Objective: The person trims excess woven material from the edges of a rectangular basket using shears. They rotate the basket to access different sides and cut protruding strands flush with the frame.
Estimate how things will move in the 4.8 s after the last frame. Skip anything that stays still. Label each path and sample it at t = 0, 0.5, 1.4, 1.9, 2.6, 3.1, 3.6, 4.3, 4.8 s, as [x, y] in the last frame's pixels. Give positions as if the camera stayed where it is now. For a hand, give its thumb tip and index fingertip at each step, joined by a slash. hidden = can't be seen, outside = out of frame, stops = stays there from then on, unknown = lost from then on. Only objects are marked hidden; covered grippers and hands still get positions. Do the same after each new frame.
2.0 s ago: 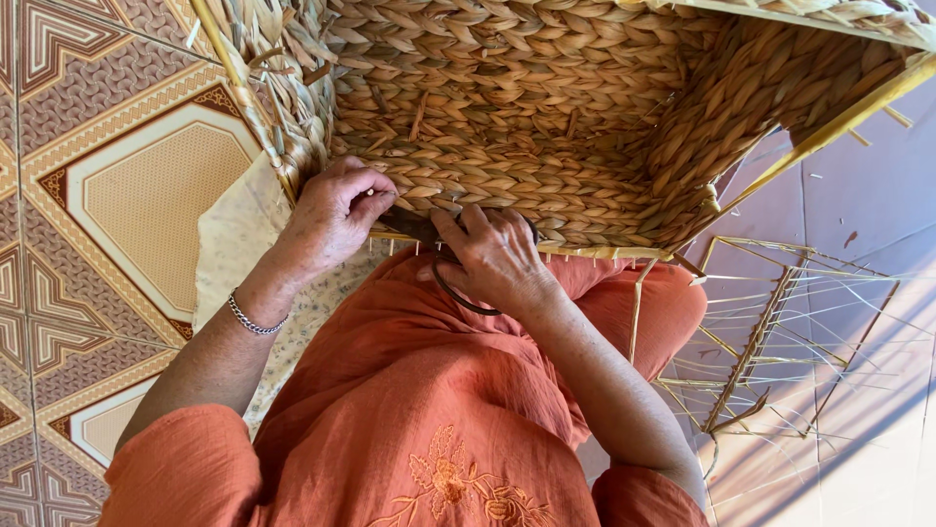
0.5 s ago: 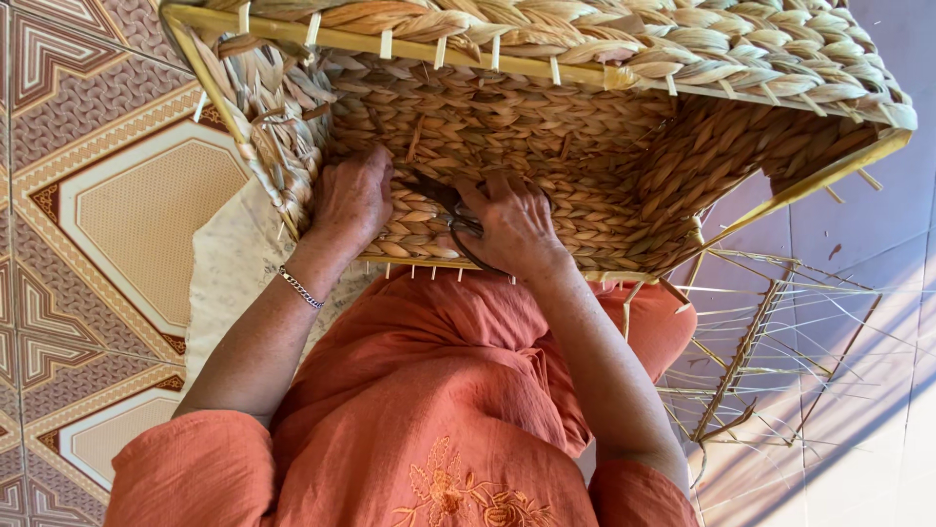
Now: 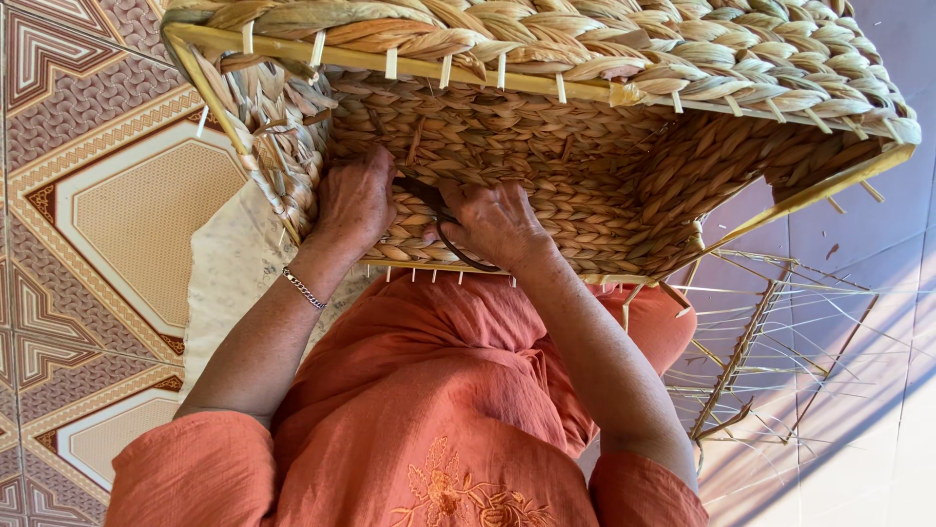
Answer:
rectangular woven basket: [526, 129] [515, 124] [544, 128] [540, 132] [497, 142] [488, 149] [487, 136] [503, 146] [506, 142]
black metal shears: [443, 212] [447, 216] [421, 204] [424, 218] [404, 214] [391, 217] [460, 230] [479, 212] [469, 206]
left hand: [393, 167]/[389, 159] [386, 199]/[385, 195] [388, 265]/[388, 258] [362, 191]/[388, 153] [345, 194]/[351, 182] [342, 183]/[353, 182] [369, 179]/[376, 155] [419, 159]/[419, 145] [408, 156]/[397, 149]
right hand: [434, 228]/[448, 184] [428, 240]/[443, 178] [420, 226]/[422, 172] [416, 237]/[422, 175] [392, 240]/[413, 181] [386, 239]/[401, 198] [442, 245]/[471, 201] [469, 237]/[480, 176] [467, 227]/[465, 180]

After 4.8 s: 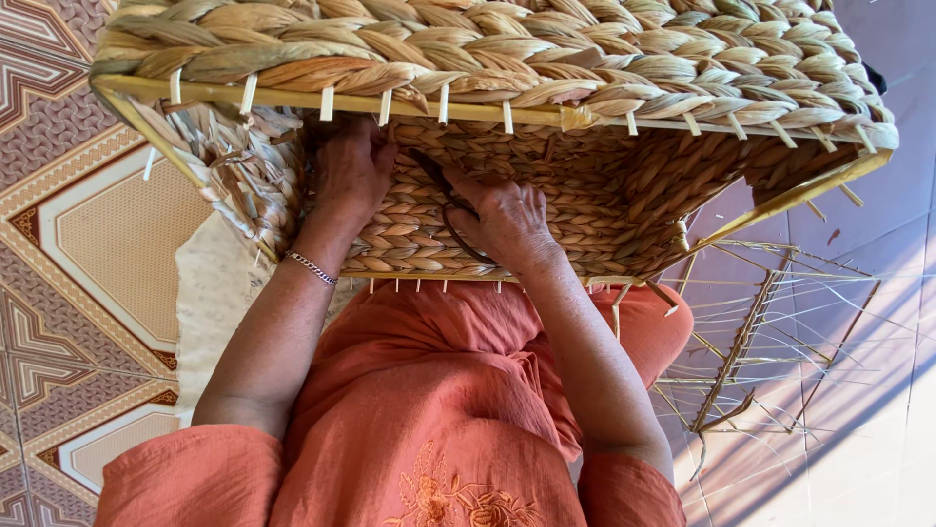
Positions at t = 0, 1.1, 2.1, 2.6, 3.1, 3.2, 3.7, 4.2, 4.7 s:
rectangular woven basket: [490, 132] [515, 130] [498, 130] [494, 128] [491, 133] [489, 133] [487, 135] [483, 133] [463, 136]
black metal shears: [453, 198] [430, 199] [430, 204] [426, 201] [419, 201] [420, 201] [419, 207] [524, 228] [518, 229]
left hand: [391, 149]/[380, 143] [381, 153]/[390, 151] [396, 146]/[390, 140] [399, 144]/[390, 140] [392, 142]/[387, 140] [392, 142]/[383, 140] [382, 129]/[374, 132] [376, 168]/[370, 151] [381, 151]/[386, 129]
right hand: [452, 219]/[449, 172] [432, 209]/[432, 182] [422, 230]/[425, 178] [426, 218]/[430, 181] [416, 216]/[422, 182] [409, 225]/[424, 181] [411, 222]/[422, 188] [512, 241]/[531, 194] [502, 239]/[524, 198]

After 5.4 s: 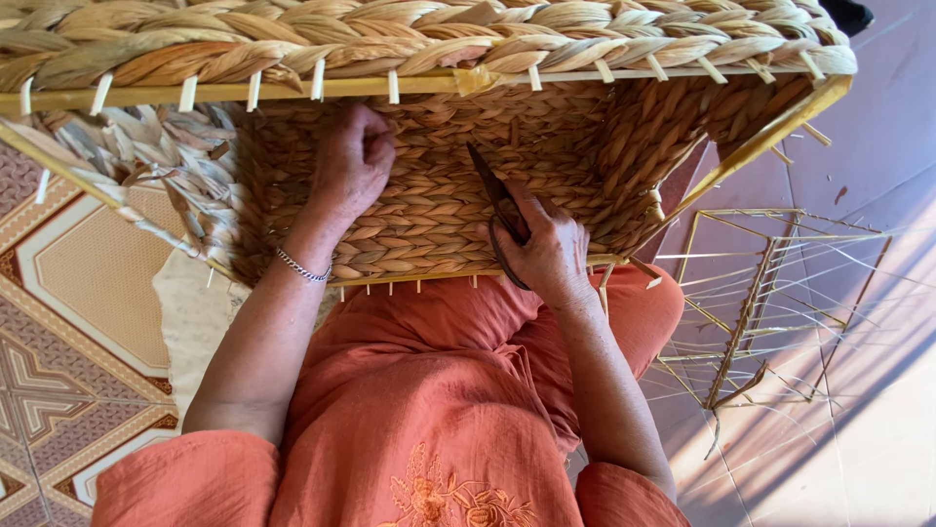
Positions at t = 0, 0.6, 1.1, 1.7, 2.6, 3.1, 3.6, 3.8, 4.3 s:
rectangular woven basket: [424, 124] [421, 134] [423, 145] [428, 140] [431, 149] [434, 156] [424, 145] stops
black metal shears: [503, 209] [563, 226] [549, 233] [552, 234] [509, 225] [570, 282] [562, 272] stops
left hand: [394, 128]/[396, 120] [486, 152]/[523, 139] [478, 132]/[498, 119] [477, 177]/[490, 169] [487, 167]/[489, 165] [464, 172]/[473, 171] [462, 171]/[467, 167] [458, 175]/[466, 172] [463, 166]/[460, 166]
right hand: [486, 224]/[512, 177] [539, 226]/[580, 201] [530, 252]/[575, 212] [535, 255]/[574, 206] [503, 240]/[518, 197] [559, 293]/[583, 257] [549, 282]/[577, 250] stops

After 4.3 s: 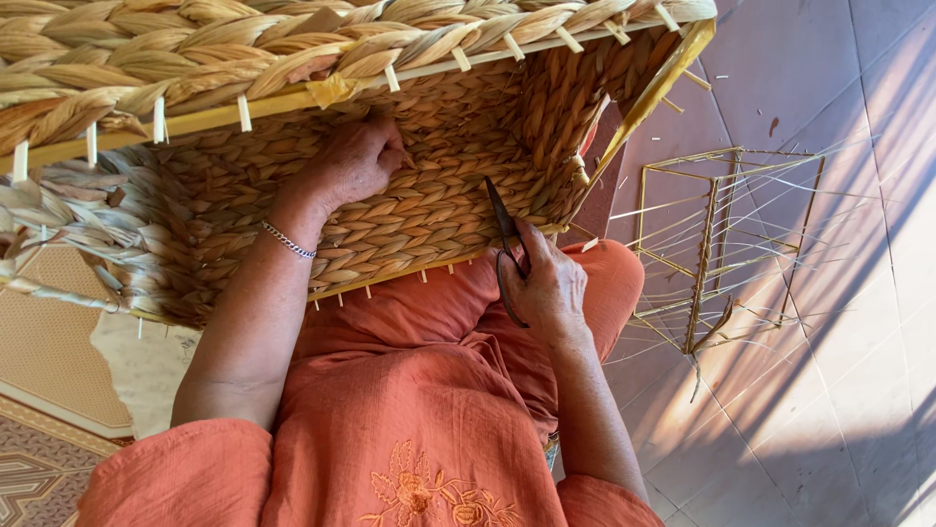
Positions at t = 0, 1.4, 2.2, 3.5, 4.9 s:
rectangular woven basket: [348, 143] [349, 139] [344, 136] [360, 151] [322, 127]
black metal shears: [510, 244] [484, 226] [486, 214] [543, 218] [522, 218]
left hand: [400, 159]/[397, 159] [368, 140]/[382, 143] [443, 152]/[453, 155] [540, 143]/[530, 140] [457, 129]/[468, 109]
right hand: [499, 254]/[520, 217] [471, 240]/[493, 197] [474, 233]/[499, 196] [563, 167]/[516, 208] [545, 182]/[494, 194]

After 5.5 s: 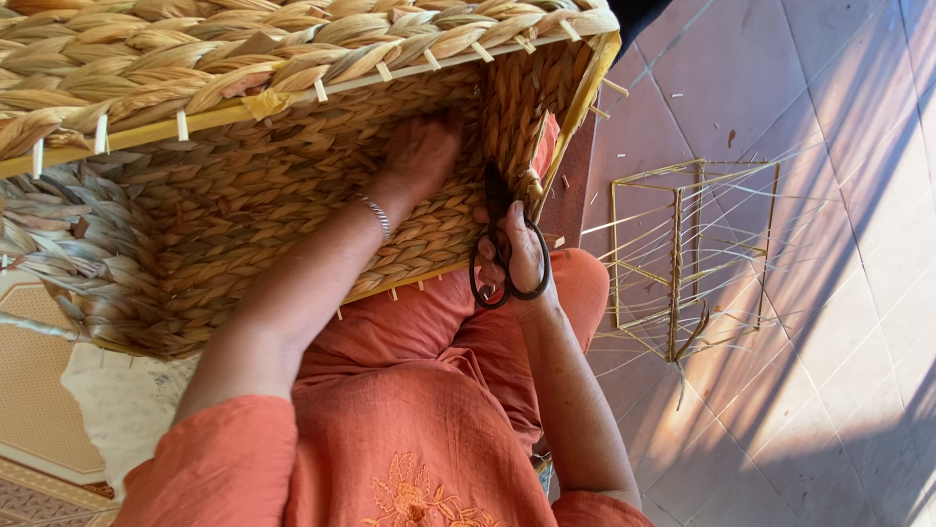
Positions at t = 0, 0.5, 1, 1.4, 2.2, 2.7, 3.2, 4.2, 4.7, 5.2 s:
rectangular woven basket: [304, 158] [285, 141] [265, 106] [234, 39] hidden hidden [284, 36] outside [337, 41] [280, 39]
black metal shears: [503, 234] [501, 224] [495, 206] [466, 213] [508, 187] [518, 190] [524, 164] [492, 260] [489, 205] [548, 135]
yellow strip of basket material: hidden hidden hidden hidden hidden hidden hidden outside outside [508, 21]
left hand: [459, 130]/[457, 126] [398, 146]/[410, 116] unknown
right hand: [523, 204]/[476, 217] [522, 192]/[476, 204] [482, 190]/[478, 200] [441, 217]/[455, 180] [488, 195]/[497, 162] [506, 186]/[520, 155] [494, 158]/[507, 130] [479, 264]/[489, 231] [496, 199]/[482, 175] [520, 139]/[568, 103]

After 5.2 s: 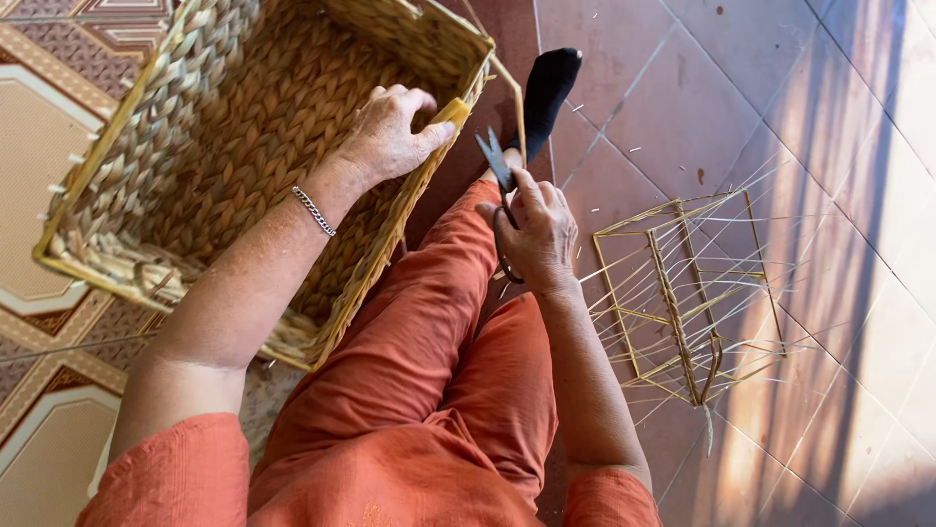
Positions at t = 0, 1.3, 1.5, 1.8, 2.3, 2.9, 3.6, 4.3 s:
black metal shears: [505, 198] [475, 214] [472, 211] [471, 210] [515, 234] [450, 266] [491, 215] [386, 314]
yellow strip of basket material: [450, 116] [462, 90] [462, 86] [456, 65] [261, 83] hidden hidden hidden
left hand: [451, 130]/[431, 111] [477, 81]/[473, 80] [477, 83]/[474, 82] [470, 68]/[473, 68] [191, 51]/[192, 76] [42, 226]/[41, 257] [236, 305]/[226, 296] [234, 235]/[238, 238]
right hand: [481, 205]/[516, 169] [461, 235]/[474, 181] [474, 228]/[473, 177] [474, 224]/[474, 185] [498, 229]/[497, 208] [413, 273]/[439, 242] [466, 218]/[476, 192] [380, 320]/[358, 307]

